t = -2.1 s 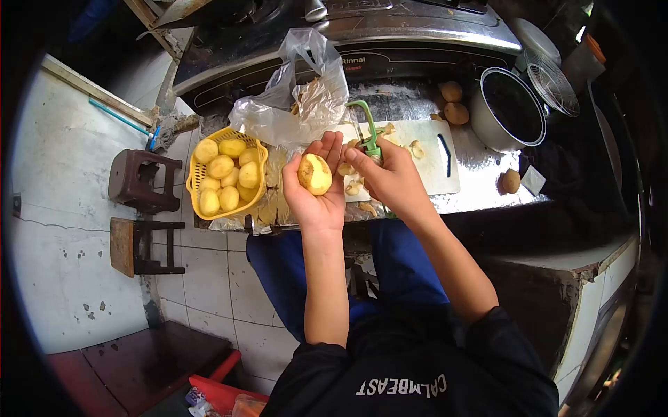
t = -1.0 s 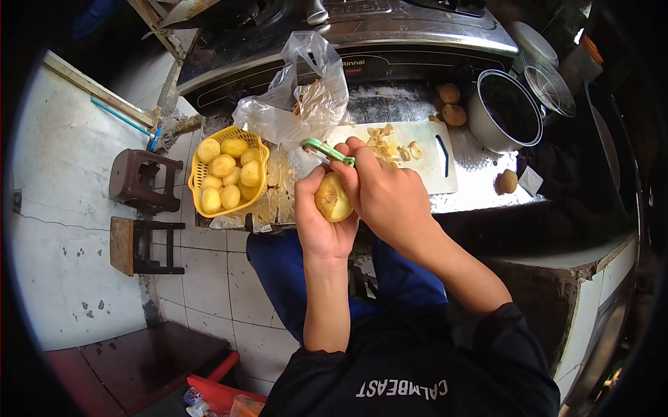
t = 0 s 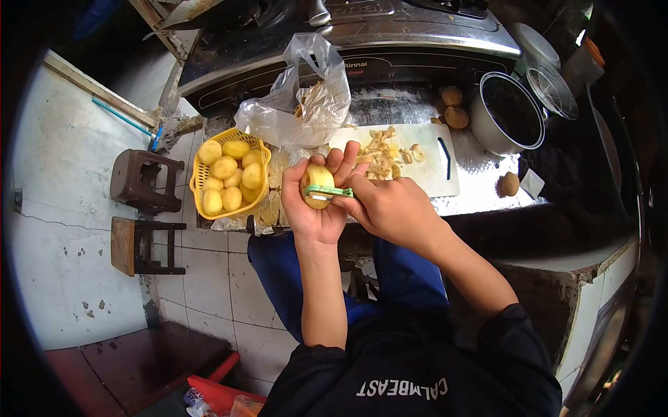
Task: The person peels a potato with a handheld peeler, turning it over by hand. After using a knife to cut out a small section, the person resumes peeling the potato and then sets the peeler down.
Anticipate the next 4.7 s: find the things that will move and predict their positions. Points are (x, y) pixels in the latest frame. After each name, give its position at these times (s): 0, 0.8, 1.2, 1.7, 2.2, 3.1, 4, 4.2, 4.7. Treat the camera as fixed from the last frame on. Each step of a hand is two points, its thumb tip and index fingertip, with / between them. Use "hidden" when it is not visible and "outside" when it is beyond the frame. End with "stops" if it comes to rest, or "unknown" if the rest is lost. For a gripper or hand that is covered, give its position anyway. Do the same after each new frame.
yellow potato: (317, 186) (325, 184) (333, 179) (318, 183) (328, 195) (339, 189) (316, 191) (314, 195) (316, 206)
green handheld peeler: (341, 192) (378, 140) (371, 156) (388, 143) (343, 165) (369, 147) (387, 156) (348, 187) (342, 181)
left hand: (295, 165)/(316, 160) (310, 162)/(327, 136) (324, 153)/(346, 135) (304, 161)/(330, 135) (307, 171)/(348, 138) (321, 167)/(333, 123) (291, 176)/(307, 132) (289, 180)/(305, 129) (289, 191)/(320, 129)
right hand: (342, 204)/(362, 190) (357, 148)/(379, 161) (350, 167)/(357, 175) (372, 156)/(393, 164) (336, 180)/(362, 177) (338, 156)/(350, 167) (363, 167)/(371, 167) (343, 195)/(359, 193) (333, 195)/(360, 191)

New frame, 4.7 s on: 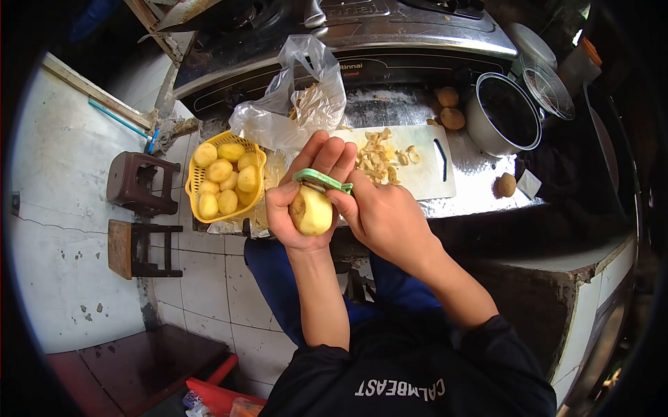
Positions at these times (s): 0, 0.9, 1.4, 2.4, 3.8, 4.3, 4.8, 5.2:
yellow potato: (311, 211) (311, 198) (312, 199) (308, 190) (319, 193) (320, 204) (324, 248) (312, 273)
green handheld peeler: (337, 185) (365, 172) (359, 177) (398, 172) (361, 202) (346, 229) (346, 231) (344, 250)
left hand: (284, 195)/(315, 132) (287, 177)/(302, 119) (287, 180)/(300, 123) (285, 175)/(296, 144) (298, 177)/(326, 169) (295, 195)/(319, 177) (276, 230)/(306, 207) (268, 248)/(314, 216)
right hand: (328, 199)/(355, 194) (344, 173)/(347, 186) (332, 192)/(338, 196) (373, 173)/(374, 166) (362, 224)/(371, 213) (354, 247)/(371, 237) (356, 261)/(378, 250) (356, 279)/(376, 262)

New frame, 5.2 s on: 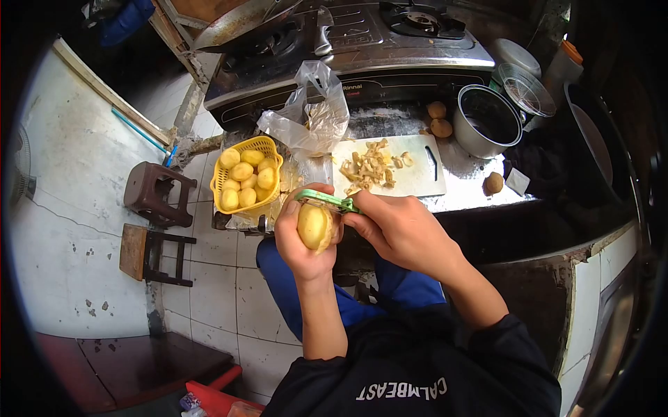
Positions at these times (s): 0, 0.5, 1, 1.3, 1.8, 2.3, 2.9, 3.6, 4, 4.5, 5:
yellow potato: (315, 226) (333, 202) (345, 166) (341, 177) (332, 186) (329, 189) (320, 199) (332, 209) (338, 182) (320, 180) (320, 182)
green handheld peeler: (339, 202) (348, 167) (362, 152) (347, 161) (344, 191) (341, 202) (338, 200) (332, 173) (370, 149) (358, 155) (328, 182)
left hand: (283, 201)/(319, 183) (314, 181)/(340, 147) (330, 150)/(348, 143) (324, 154)/(349, 159) (310, 164)/(342, 168) (307, 172)/(334, 170) (299, 184)/(323, 175) (307, 192)/(337, 169) (316, 162)/(339, 156) (301, 167)/(330, 162) (297, 176)/(324, 162)
right hand: (348, 224)/(364, 214) (351, 182)/(361, 186) (345, 178)/(355, 158) (345, 192)/(348, 156) (358, 202)/(370, 194) (352, 216)/(370, 205) (348, 213)/(367, 206) (341, 187)/(357, 184) (352, 163)/(358, 166) (361, 168)/(373, 176) (332, 194)/(356, 194)

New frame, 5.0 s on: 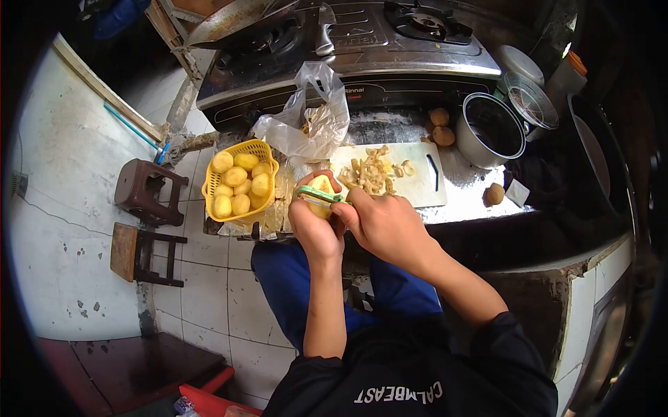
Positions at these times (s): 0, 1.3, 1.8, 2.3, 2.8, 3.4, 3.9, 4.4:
yellow potato: (320, 196) (317, 180) (324, 186) (321, 190) (318, 190) (316, 201) (316, 215) (328, 267)
green handheld peeler: (330, 197) (371, 144) (332, 183) (339, 153) (378, 136) (392, 146) (390, 189) (419, 222)
left hand: (296, 189)/(325, 174) (291, 174)/(321, 161) (295, 178)/(327, 163) (293, 184)/(325, 171) (288, 182)/(324, 167) (283, 190)/(323, 164) (274, 205)/(323, 181) (269, 261)/(334, 218)
right hand: (335, 211)/(359, 210) (357, 159)/(374, 148) (338, 194)/(356, 192) (337, 171)/(355, 180) (357, 150)/(368, 155) (370, 156)/(383, 165) (356, 206)/(363, 185) (361, 235)/(359, 210)

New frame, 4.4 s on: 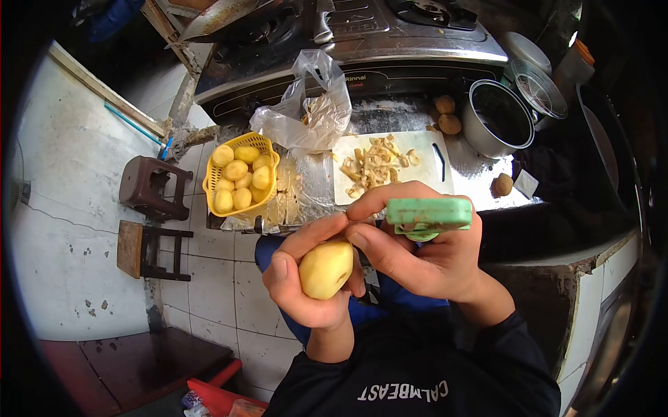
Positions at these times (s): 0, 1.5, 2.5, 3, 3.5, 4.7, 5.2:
yellow potato: (326, 269) (331, 289) (343, 321) (303, 279) (302, 267) (298, 277) (300, 287)
green handheld peeler: (423, 221) (422, 217) (443, 253) (374, 258) (332, 284) (311, 274) (306, 257)
left hand: (262, 263)/(332, 215) (267, 292)/(331, 244) (286, 332)/(321, 266) (235, 262)/(309, 242) (244, 263)/(312, 223) (249, 253)/(316, 240) (265, 314)/(273, 244)
right hand: (360, 236)/(356, 209) (358, 253)/(352, 229) (386, 266)/(383, 257) (369, 283)/(376, 249) (339, 295)/(368, 275) (326, 282)/(349, 254) (315, 276)/(340, 265)

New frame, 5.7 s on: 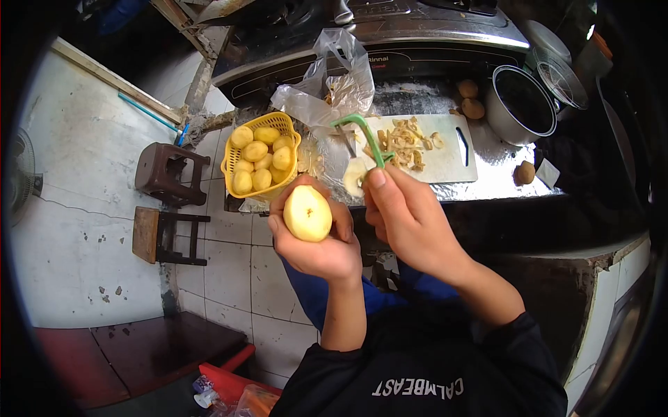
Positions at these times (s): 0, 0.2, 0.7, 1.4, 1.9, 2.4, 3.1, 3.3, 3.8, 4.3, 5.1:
yellow potato: (308, 214) (306, 202) (325, 197) (322, 227) (314, 234) (333, 248) (343, 214) (332, 198) (328, 181) (326, 198) (327, 206)
green handheld peeler: (375, 153) (398, 131) (345, 203) (343, 218) (333, 223) (344, 234) (366, 167) (377, 154) (391, 134) (351, 194) (351, 184)
left hand: (265, 215)/(304, 178) (267, 203)/(305, 174) (285, 197)/(319, 169) (290, 228)/(319, 188) (269, 235)/(311, 197) (331, 227)/(339, 207) (306, 219)/(331, 179) (289, 195)/(332, 169) (296, 172)/(338, 157) (285, 195)/(325, 166) (286, 206)/(319, 174)
right hand: (369, 176)/(373, 205) (384, 142)/(402, 150) (345, 218)/(382, 207) (335, 237)/(378, 228) (338, 238)/(369, 229) (346, 244)/(382, 223) (359, 187)/(369, 211) (374, 166)/(371, 198) (390, 145)/(405, 161) (348, 212)/(386, 210) (345, 203)/(375, 207)

